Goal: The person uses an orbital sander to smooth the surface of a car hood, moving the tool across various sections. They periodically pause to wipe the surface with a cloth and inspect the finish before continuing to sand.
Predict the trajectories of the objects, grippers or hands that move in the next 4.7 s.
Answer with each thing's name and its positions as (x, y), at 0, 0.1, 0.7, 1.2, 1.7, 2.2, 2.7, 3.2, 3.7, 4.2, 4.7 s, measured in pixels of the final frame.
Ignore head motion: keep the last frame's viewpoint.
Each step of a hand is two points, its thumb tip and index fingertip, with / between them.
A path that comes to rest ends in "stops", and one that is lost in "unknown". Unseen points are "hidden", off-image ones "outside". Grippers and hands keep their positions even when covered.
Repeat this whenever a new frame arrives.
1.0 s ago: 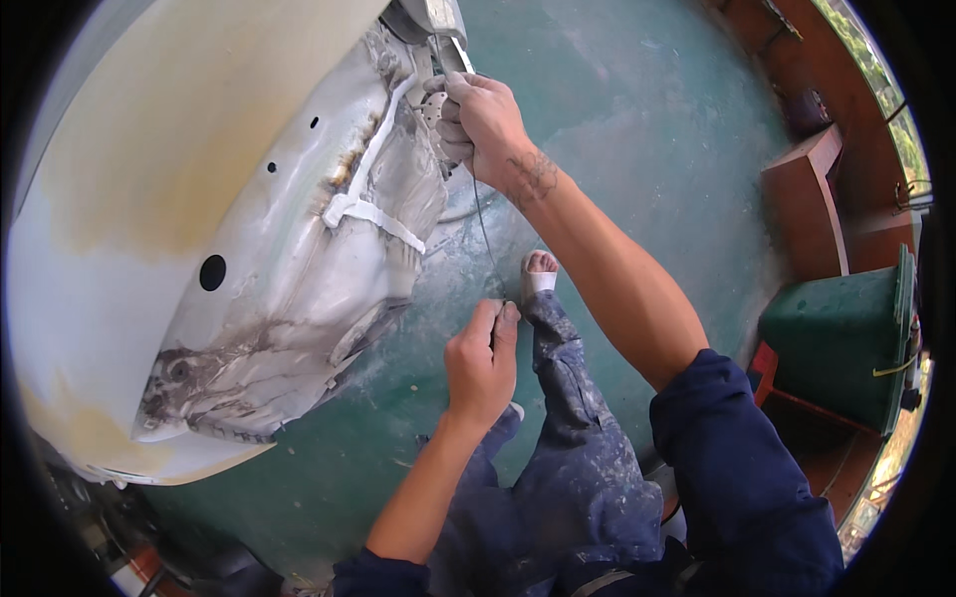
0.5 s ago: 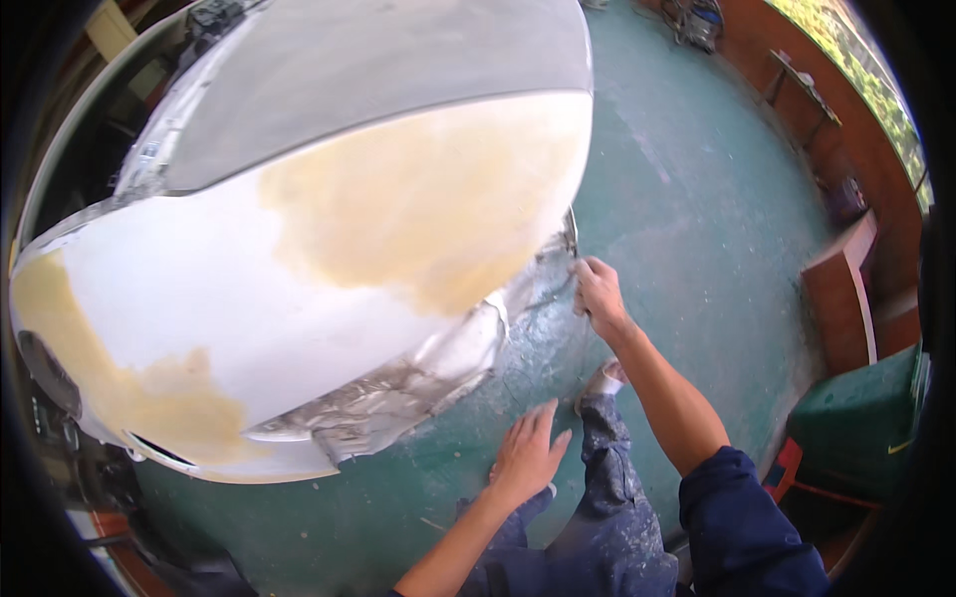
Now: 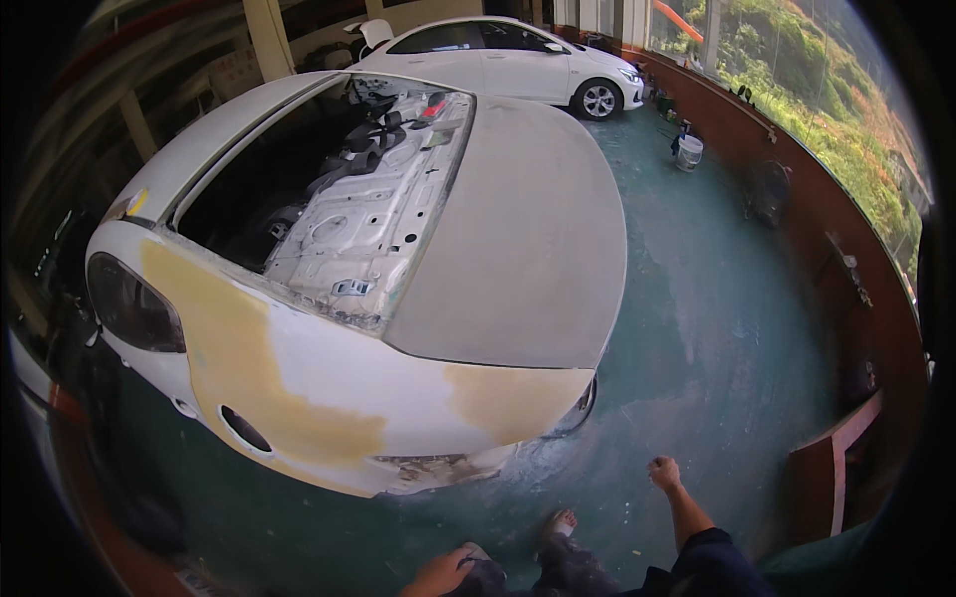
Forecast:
thin dark wire: (619, 433) (628, 430) (677, 413) (682, 342) (635, 307) hidden hidden hidden hidden hidden hidden
left hand: (479, 575)/(472, 558) (480, 558)/(472, 545) (608, 452)/(601, 433) (620, 332)/(602, 298) (604, 316)/(568, 293) (596, 309)/(557, 291) (522, 412)/(487, 380) (286, 449)/(257, 423) (197, 363)/(178, 345) (198, 381)/(182, 351) (196, 415)/(180, 399)
right hand: (650, 462)/(649, 466) (642, 459)/(641, 463) (674, 394)/(674, 395) (688, 343)/(687, 343) (641, 301)/(641, 300) (616, 303)/(609, 296) (645, 224)/(646, 216) (644, 240)/(658, 231) (525, 248)/(537, 226) (297, 255)/(322, 274) (295, 241)/(324, 254)

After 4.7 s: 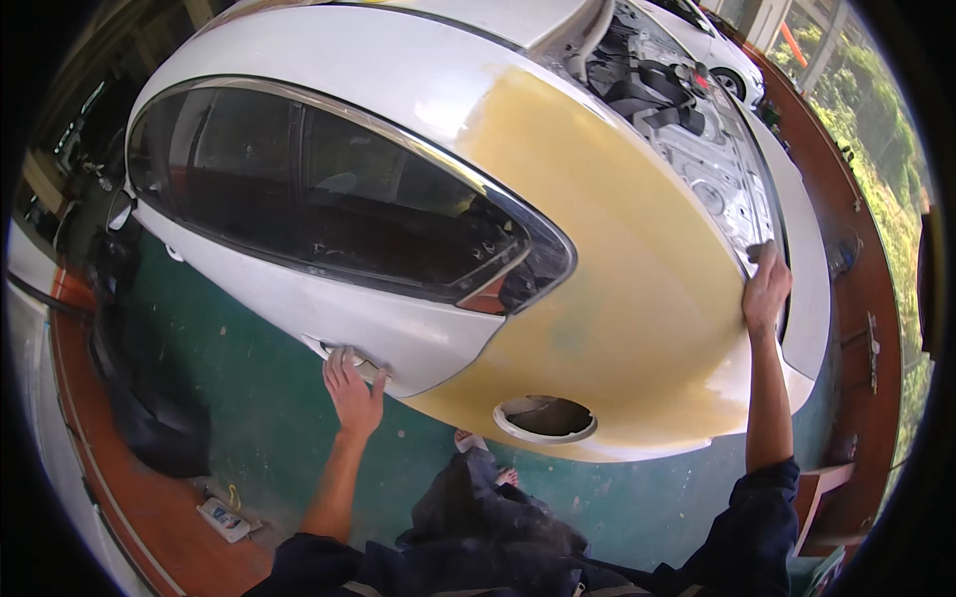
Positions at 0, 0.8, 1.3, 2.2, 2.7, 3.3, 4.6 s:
white rear car door: (385, 276) (250, 379) (179, 408) (200, 314) (200, 314) (200, 314) hidden
black seat belt: hidden hidden (442, 210) (442, 210) (397, 258) (395, 308) (438, 201)
black seat belt: hidden hidden (432, 138) (432, 138) (432, 138) (364, 143) (410, 227)
left hand: (381, 374)/(348, 349) (257, 490)/(255, 473) (259, 540)/(257, 537) (242, 422)/(247, 427) (310, 234)/(316, 208) (310, 295)/(306, 277) (322, 212)/(327, 209)
right hand: (775, 246)/(756, 253) (738, 243)/(725, 237) (548, 366)/(560, 327) (339, 262)/(352, 269) (305, 258)/(316, 259) (322, 141)/(329, 146) (421, 141)/(430, 137)

